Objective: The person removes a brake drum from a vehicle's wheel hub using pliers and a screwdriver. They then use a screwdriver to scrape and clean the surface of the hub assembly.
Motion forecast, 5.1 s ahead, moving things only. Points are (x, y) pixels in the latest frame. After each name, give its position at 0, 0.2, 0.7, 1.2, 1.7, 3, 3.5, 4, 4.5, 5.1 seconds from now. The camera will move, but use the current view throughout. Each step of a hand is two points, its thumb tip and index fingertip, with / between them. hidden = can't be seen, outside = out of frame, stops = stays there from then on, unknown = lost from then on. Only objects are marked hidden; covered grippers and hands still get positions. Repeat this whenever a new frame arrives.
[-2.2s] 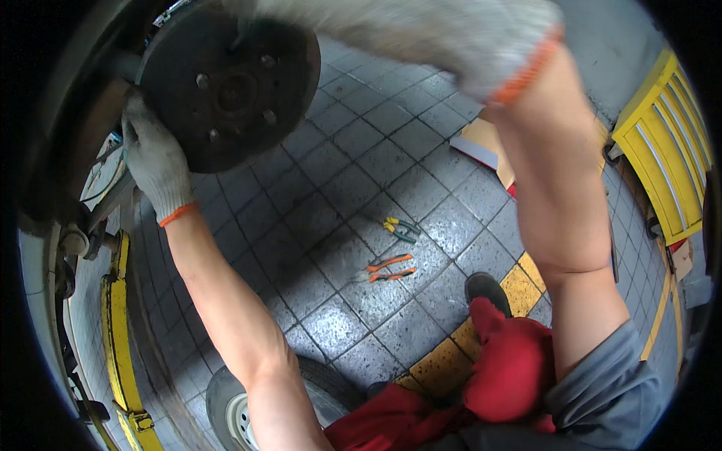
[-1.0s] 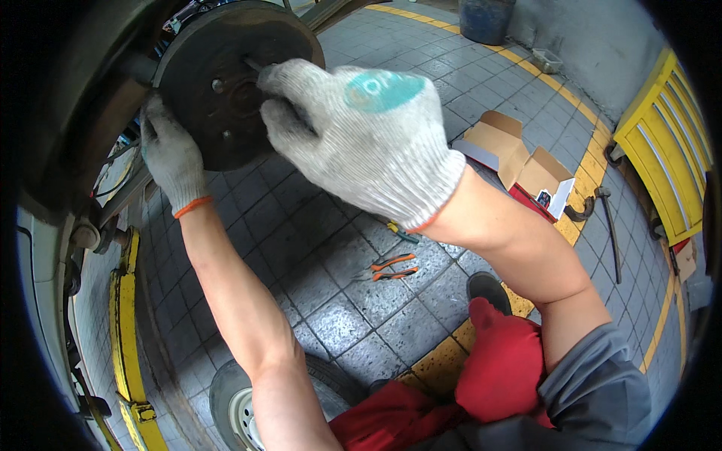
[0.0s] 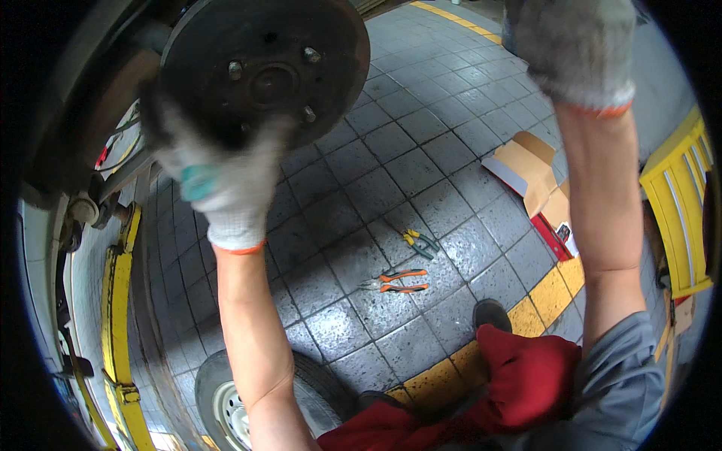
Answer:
green and black screwdriver: hidden hidden (443, 90) (405, 131) (368, 83) (377, 63) (361, 5) (363, 47) (363, 71) outside
dark round brake drum: (269, 73) (274, 73) (266, 82) (274, 74) (268, 57) (271, 60) stops
left hand: (278, 114)/(187, 76) (328, 111)/(227, 51) (313, 118)/(210, 66) (322, 116)/(221, 56) (323, 110)/(240, 60) (328, 107)/(240, 57) (328, 107)/(243, 59) (331, 106)/(246, 57) (326, 105)/(245, 59) (329, 108)/(241, 52)

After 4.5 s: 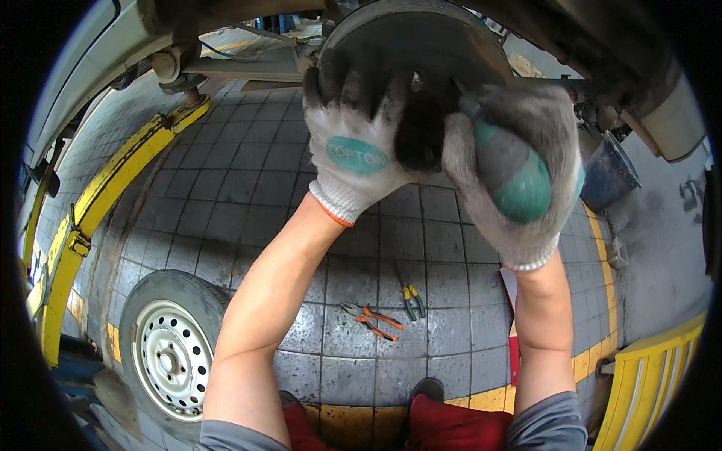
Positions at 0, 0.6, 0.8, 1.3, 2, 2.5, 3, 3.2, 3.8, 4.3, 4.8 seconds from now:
green and black screwdriver: (502, 160) (539, 109) (528, 158) (518, 93) (528, 119) (545, 122) (521, 153) (542, 124) (566, 153) (554, 224) (496, 217)
left hand: (432, 148)/(408, 68) (433, 153)/(409, 60) (441, 153)/(419, 66) (435, 153)/(416, 70) (436, 150)/(415, 64) (436, 151)/(414, 56) (434, 148)/(416, 56) (431, 144)/(410, 57) (433, 149)/(427, 59) (436, 148)/(406, 59) (426, 133)/(397, 53)
right hand: (460, 126)/(486, 104) (468, 101)/(499, 77) (478, 124)/(511, 106) (464, 100)/(495, 69) (474, 116)/(504, 79) (475, 119)/(483, 96) (470, 123)/(494, 95) (482, 116)/(495, 93) (520, 143)/(538, 110) (542, 197)/(567, 160) (450, 199)/(455, 160)

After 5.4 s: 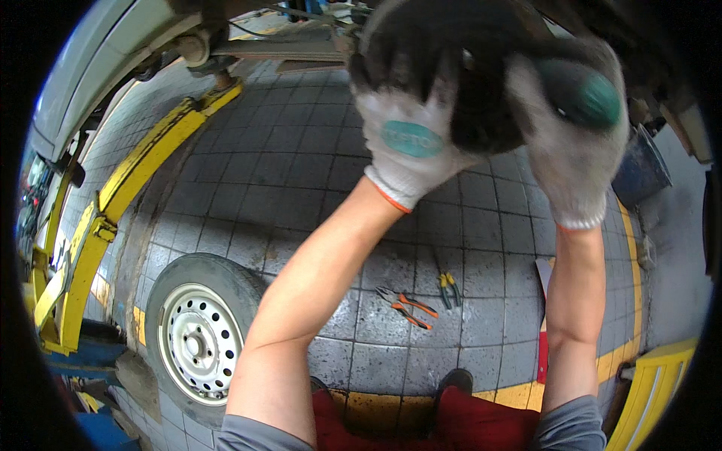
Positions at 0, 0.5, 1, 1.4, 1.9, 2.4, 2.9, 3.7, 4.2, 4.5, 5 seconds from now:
green and black screwdriver: (573, 90) (618, 218) (559, 238) (555, 230) (550, 232) (514, 271) (532, 268) (532, 260) (537, 228) (537, 192) (588, 158)
dark round brake drum: (468, 68) (474, 84) (472, 84) (472, 82) (469, 81) (473, 83) (473, 85) (470, 82) (472, 82) (469, 79) (473, 76)
left hand: (485, 139)/(458, 44) (487, 141)/(470, 39) (488, 134)/(478, 40) (495, 135)/(472, 36) (457, 121)/(433, 44) (478, 136)/(461, 35) (492, 137)/(462, 37) (470, 135)/(467, 37) (473, 137)/(481, 42) (473, 138)/(478, 46) (484, 136)/(481, 48)
right hand: (525, 81)/(539, 52) (592, 202)/(628, 168) (549, 243)/(539, 186) (527, 214)/(525, 186) (520, 217)/(523, 185) (496, 250)/(493, 184) (503, 245)/(506, 206) (506, 235)/(506, 197) (504, 206)/(513, 166) (502, 163)/(517, 123) (526, 124)/(549, 86)

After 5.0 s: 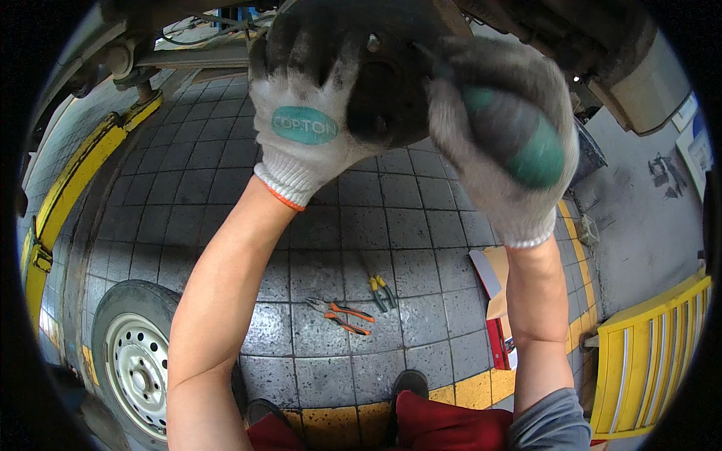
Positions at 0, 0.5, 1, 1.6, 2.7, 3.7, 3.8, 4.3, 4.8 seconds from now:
green and black screwdriver: (502, 130) (515, 77) (519, 81) (504, 140) (471, 166) (531, 116) (489, 142) (524, 128) (515, 68)
left hand: (393, 130)/(385, 37) (395, 126)/(383, 34) (398, 123)/(386, 29) (387, 126)/(375, 33) (375, 124)/(349, 32) (382, 132)/(359, 30) (383, 132)/(359, 32) (374, 132)/(356, 31) (397, 135)/(371, 32)
right hand: (429, 106)/(449, 57) (428, 72)/(453, 39) (432, 74)/(443, 34) (436, 125)/(453, 88) (432, 126)/(442, 102) (456, 98)/(471, 59) (438, 112)/(459, 75) (449, 103)/(466, 59) (439, 73)/(469, 41)

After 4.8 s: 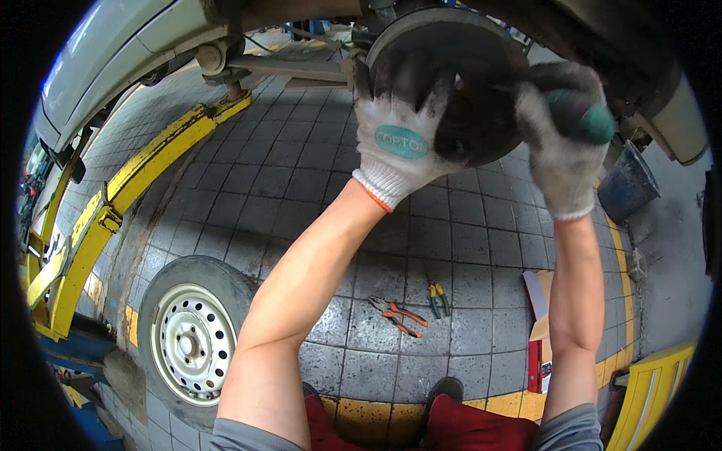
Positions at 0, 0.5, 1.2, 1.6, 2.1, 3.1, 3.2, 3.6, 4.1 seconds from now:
green and black screwdriver: (570, 110) (554, 94) (572, 145) (557, 142) (555, 157) (557, 238) (545, 227) (521, 187) (558, 155)
left hand: (474, 156)/(458, 67) (473, 155)/(458, 76) (465, 149)/(453, 68) (466, 147)/(453, 69) (461, 149)/(449, 72) (461, 145)/(460, 62) (460, 148)/(460, 65) (462, 139)/(454, 67) (463, 151)/(443, 67)
right hand: (512, 111)/(536, 86) (501, 100)/(523, 77) (514, 115)/(527, 98) (511, 113)/(513, 97) (493, 119)/(516, 95) (527, 232)/(539, 185) (511, 222)/(524, 179) (484, 150)/(501, 130) (507, 130)/(513, 112)

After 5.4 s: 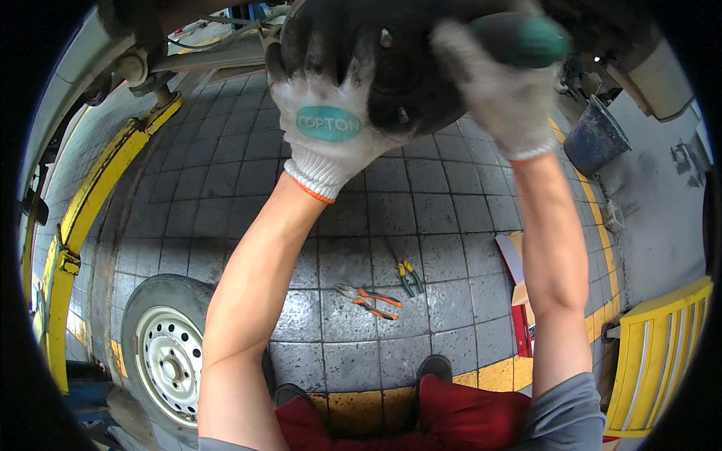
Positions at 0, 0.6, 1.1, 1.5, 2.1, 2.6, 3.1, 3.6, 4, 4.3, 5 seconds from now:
green and black screwdriver: (513, 39) (542, 74) (511, 131) (559, 158) (500, 207) (486, 214) (477, 161) (532, 61) (530, 92) (559, 94) (547, 106)
dark round brake drum: (393, 59) (396, 64) (395, 67) (397, 68) (397, 68) (402, 70) (400, 66) (396, 63) (394, 67) (406, 63) (407, 62)
left hand: (410, 114)/(390, 21) (387, 111)/(366, 37) (403, 118)/(366, 32) (420, 120)/(400, 26) (416, 116)/(379, 26) (414, 107)/(401, 21) (403, 103)/(391, 25) (424, 118)/(401, 18) (392, 120)/(366, 35) (416, 118)/(399, 26) (410, 120)/(392, 30)
right hand: (441, 43)/(461, 18) (455, 64)/(476, 36) (439, 89)/(458, 59) (484, 124)/(498, 94) (449, 177)/(463, 156) (439, 177)/(453, 157) (427, 130)/(440, 92) (431, 45)/(461, 27) (459, 71)/(465, 56) (475, 65)/(491, 39) (468, 76)/(480, 62)

